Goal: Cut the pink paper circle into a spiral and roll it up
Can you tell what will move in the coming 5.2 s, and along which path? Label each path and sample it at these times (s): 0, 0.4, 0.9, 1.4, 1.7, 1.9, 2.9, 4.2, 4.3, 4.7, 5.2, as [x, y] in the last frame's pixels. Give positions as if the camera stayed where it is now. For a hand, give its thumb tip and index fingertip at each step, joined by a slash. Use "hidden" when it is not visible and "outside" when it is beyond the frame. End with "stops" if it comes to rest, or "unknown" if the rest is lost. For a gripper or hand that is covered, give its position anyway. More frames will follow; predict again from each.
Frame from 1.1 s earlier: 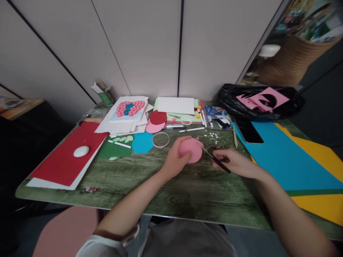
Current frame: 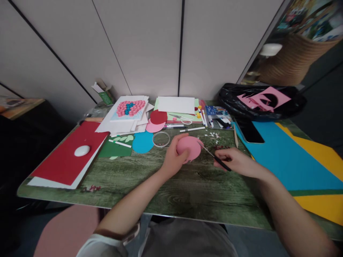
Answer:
left hand: [187, 150]/[187, 136] [191, 154]/[194, 140] [189, 153]/[191, 137] [187, 151]/[187, 135] [188, 151]/[188, 136] [191, 153]/[192, 138] [189, 153]/[190, 137] [191, 154]/[193, 138] [190, 153]/[192, 138] [189, 152]/[191, 137] [189, 150]/[188, 137]

